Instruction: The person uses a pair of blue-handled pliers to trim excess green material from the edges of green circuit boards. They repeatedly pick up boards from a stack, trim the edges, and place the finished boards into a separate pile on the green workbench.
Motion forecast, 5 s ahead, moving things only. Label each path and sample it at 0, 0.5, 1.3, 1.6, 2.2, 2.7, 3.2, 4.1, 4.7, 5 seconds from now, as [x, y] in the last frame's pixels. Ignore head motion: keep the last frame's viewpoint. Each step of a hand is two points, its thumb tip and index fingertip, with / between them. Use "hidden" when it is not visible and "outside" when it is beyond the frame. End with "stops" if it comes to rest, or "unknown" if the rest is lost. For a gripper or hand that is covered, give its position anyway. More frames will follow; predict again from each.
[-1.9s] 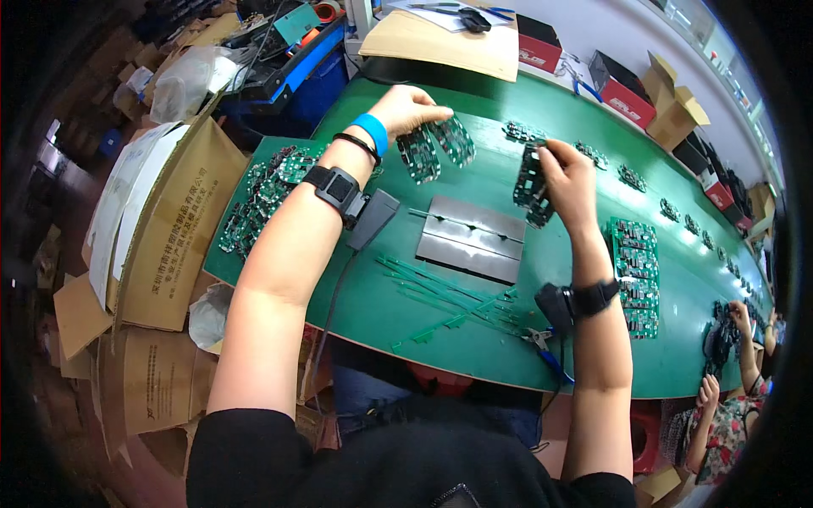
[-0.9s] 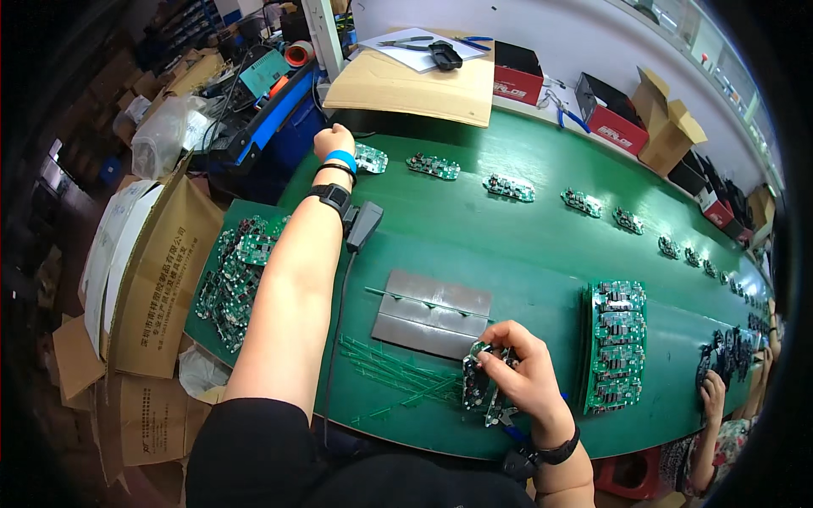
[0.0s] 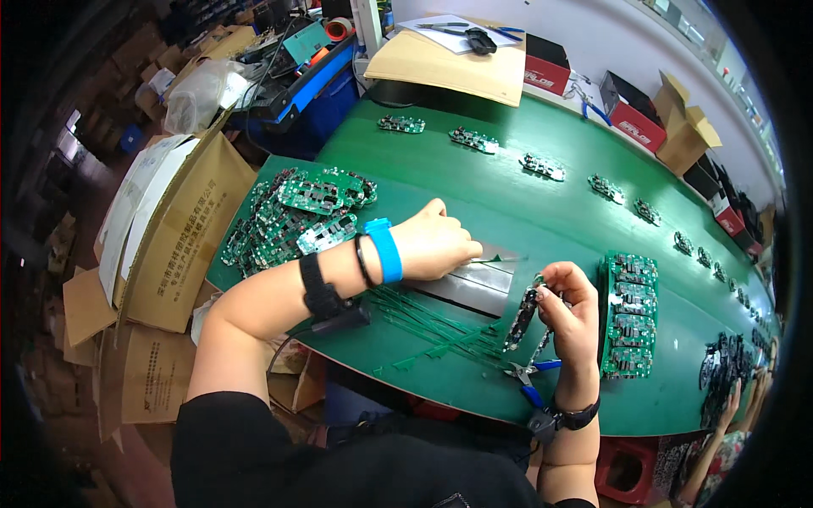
blue-handled pliers: [530, 377] [530, 377] [530, 377] [530, 377] [530, 377] [530, 377] [530, 377] [470, 329] stops
green four-board circuit panel: [630, 315] [630, 315] [630, 315] [630, 315] [629, 303] [633, 305] [409, 299] [414, 344] stops
pair of small circuit boards: [527, 320] [517, 305] [349, 204] [340, 203] [316, 196] [310, 199] [310, 199] hidden hidden hidden
left hand: [464, 264]/[455, 259] [531, 338]/[539, 264] [337, 210]/[363, 183] [353, 215]/[364, 188] [367, 242]/[374, 210] [461, 322]/[475, 305] [365, 281]/[391, 262] [380, 333]/[406, 301] [387, 343]/[409, 307] [387, 343]/[411, 310]
right hand: [538, 292]/[541, 280] [529, 276]/[530, 265] [477, 339]/[480, 322] [469, 349]/[470, 315] [614, 344]/[656, 306] [614, 362]/[657, 312] [510, 394]/[555, 338] [482, 354]/[489, 306] [488, 357]/[494, 307] [487, 357]/[495, 309]

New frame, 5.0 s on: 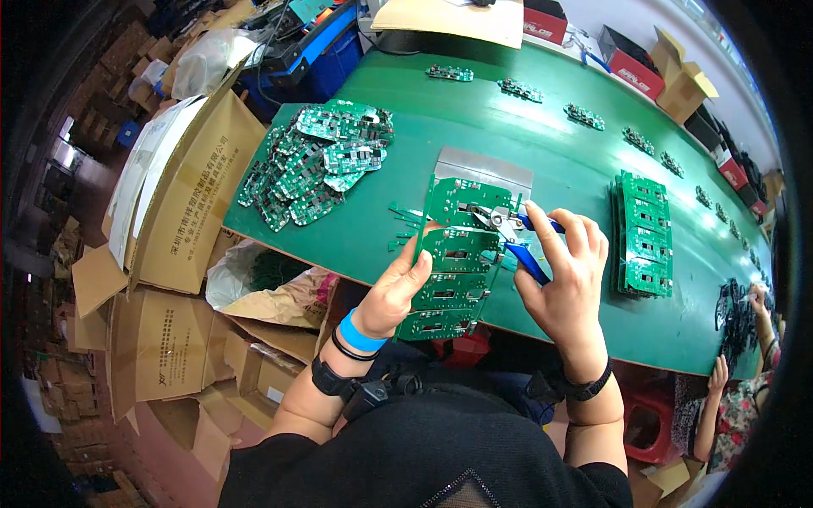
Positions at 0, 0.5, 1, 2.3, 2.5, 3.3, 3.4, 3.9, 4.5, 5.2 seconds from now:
blue-handled pliers: [513, 231] [511, 234] [516, 249] [490, 250] [488, 248] [487, 248] [486, 248] [517, 244] [517, 250] [477, 265]
green four-board circuit panel: [455, 258] [452, 259] [421, 260] [447, 244] [446, 243] [443, 243] [442, 243] [417, 248] [426, 232] [432, 225]
left hand: [426, 253]/[446, 223] [423, 252]/[443, 226] [371, 226]/[432, 218] [406, 226]/[435, 200] [403, 225]/[433, 201] [399, 224]/[431, 202] [397, 224]/[432, 206] [364, 217]/[429, 210] [370, 203]/[432, 199] [380, 198]/[422, 186]
right hand: [527, 266]/[532, 208] [523, 269]/[527, 213] [526, 280]/[528, 230] [507, 285]/[509, 227] [506, 284]/[508, 226] [507, 280]/[504, 224] [508, 279]/[503, 224] [524, 271]/[527, 221] [526, 281]/[532, 225] [498, 297]/[491, 239]

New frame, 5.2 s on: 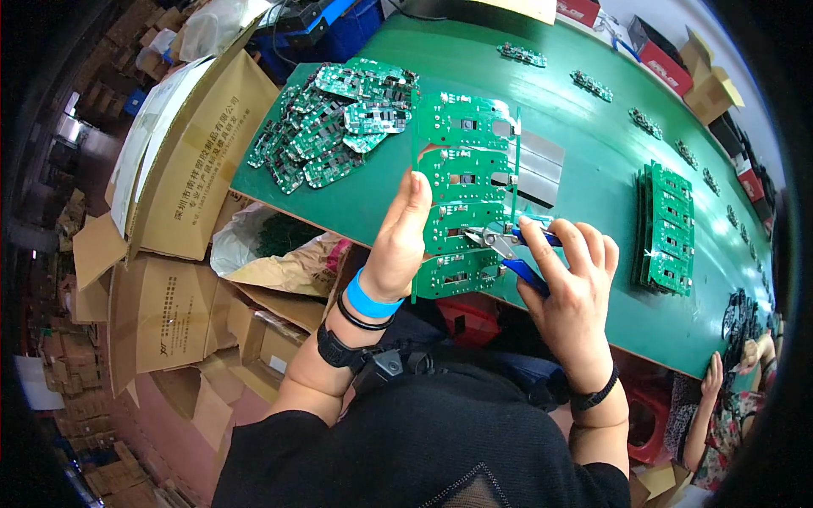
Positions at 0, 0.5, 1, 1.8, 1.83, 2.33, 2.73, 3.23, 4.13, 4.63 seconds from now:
blue-handled pliers: [508, 248] [524, 234] [534, 225] [500, 269] [500, 269] [506, 268] [565, 228] [531, 222] [584, 239] [584, 239]
green four-board circuit panel: [464, 199] [453, 199] [446, 217] [450, 177] [450, 177] [452, 172] [447, 192] [434, 212] [486, 242] [522, 97]
left hand: [409, 166]/[454, 156] [394, 168]/[448, 161] [395, 180]/[463, 175] [393, 143]/[450, 140] [395, 142]/[450, 138] [397, 138]/[452, 136] [392, 150]/[464, 154] [387, 175]/[453, 170] [438, 188]/[503, 207] [522, 89]/[527, 68]
right hand: [525, 283]/[526, 222] [539, 268]/[545, 215] [543, 252]/[552, 203] [523, 304]/[519, 238] [523, 304]/[519, 238] [529, 300]/[521, 241] [568, 256]/[580, 209] [536, 247]/[557, 195] [534, 239]/[525, 236] [518, 219]/[524, 221]

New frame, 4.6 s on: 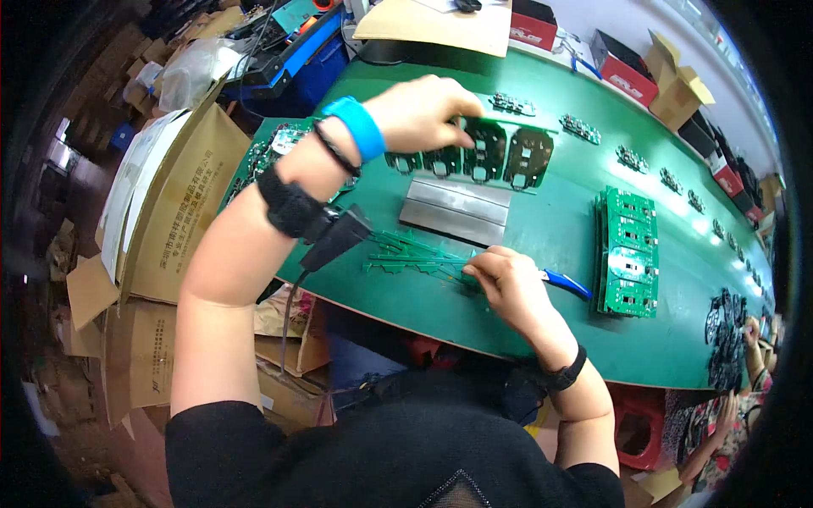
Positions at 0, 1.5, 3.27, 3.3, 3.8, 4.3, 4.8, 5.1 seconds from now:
green four-board circuit panel: [467, 150] [462, 183] [462, 175] [463, 175] [464, 171] hidden hidden hidden
small green circuit board: hidden hidden hidden hidden hidden [430, 82] [469, 90] [471, 94]
small green circuit board: hidden hidden hidden hidden hidden [415, 114] [461, 119] [431, 95]
small green circuit board: hidden hidden hidden hidden hidden [497, 164] [483, 233] [479, 239]
small green circuit board: hidden hidden hidden hidden hidden [536, 207] [515, 272] [511, 282]
left hand: [467, 141]/[472, 118] [492, 143]/[459, 156] [457, 153]/[451, 147] [458, 153]/[451, 147] [469, 145]/[457, 137] [436, 66]/[425, 72] [465, 83]/[456, 84] [426, 60]/[416, 65]
right hand: [468, 272]/[475, 272] [520, 235]/[518, 235] [508, 169]/[507, 160] [508, 169]/[508, 160] [499, 153]/[503, 145] [523, 167]/[530, 161] [498, 236]/[503, 225] [491, 244]/[494, 234]

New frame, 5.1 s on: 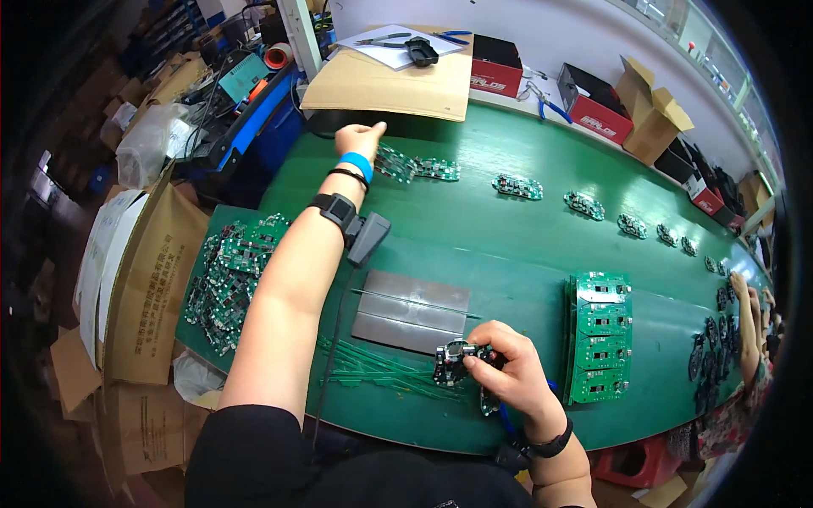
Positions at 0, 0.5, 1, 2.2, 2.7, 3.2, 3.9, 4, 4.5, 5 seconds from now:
blue-handled pliers: [506, 411] [506, 411] [506, 411] [506, 411] [506, 411] [506, 411] [506, 411] [506, 411] [506, 411] [490, 382]
green four-board circuit panel: [601, 337] [601, 337] [601, 337] [601, 337] [601, 337] [582, 313] [546, 333] [549, 336] [370, 353] [324, 353]
thin green edge strip: [417, 304] [417, 304] [417, 304] [417, 304] [417, 304] [417, 304] [408, 285] [406, 281] hidden hidden
small green circuit board: [393, 164] [365, 179] stops
small green circuit board: [453, 363] [454, 342] [413, 186] [285, 180] stops
small green circuit board: [489, 395] [486, 375] [511, 333] [449, 312] [245, 225] [246, 239] [246, 239] [246, 239] hidden hidden
left hand: [386, 124]/[375, 131] [393, 123]/[386, 134] [416, 169]/[418, 147] [437, 335]/[448, 299] [241, 235]/[239, 219] [274, 297]/[269, 282] [383, 272]/[380, 268] [378, 271]/[375, 268] [346, 326]/[370, 303] [276, 330]/[315, 309]
right hand: [467, 362]/[470, 349] [474, 340]/[479, 330] [498, 324]/[504, 293] [464, 330]/[480, 287] [495, 355]/[488, 344] [552, 357]/[610, 309] [526, 383]/[586, 330] [527, 388]/[588, 333] [380, 424]/[423, 351] [497, 393]/[517, 364]

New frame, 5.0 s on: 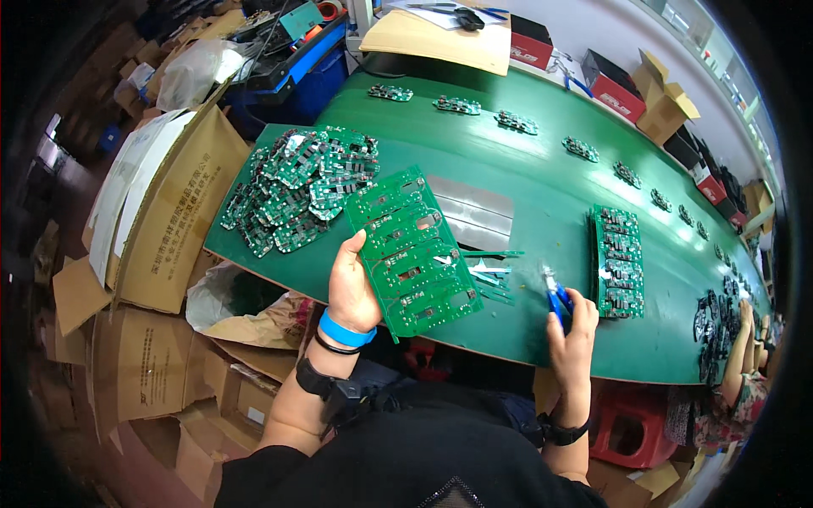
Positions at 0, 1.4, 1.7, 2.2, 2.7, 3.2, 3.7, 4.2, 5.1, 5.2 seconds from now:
blue-handled pliers: [556, 296] [466, 251] [465, 253] [463, 252] [480, 248] [471, 273] [457, 280] [448, 275] [458, 268] [459, 268]
green four-board circuit panel: [410, 253] [417, 288] [417, 288] [414, 288] [406, 286] [386, 288] [401, 276] [408, 274] [376, 283] [376, 282]
left hand: [360, 229]/[402, 212] [385, 256]/[422, 245] [387, 258]/[422, 244] [386, 262]/[416, 243] [365, 252]/[410, 246] [337, 249]/[396, 236] [343, 239]/[412, 238] [363, 243]/[414, 236] [325, 244]/[388, 233] [324, 244]/[390, 231]
right hand: [554, 318]/[572, 289] [484, 279]/[482, 226] [484, 282]/[480, 227] [481, 283]/[477, 229] [488, 276]/[490, 228] [478, 298]/[477, 253] [476, 309]/[471, 253] [468, 306]/[462, 250] [473, 296]/[471, 249] [472, 296]/[471, 249]

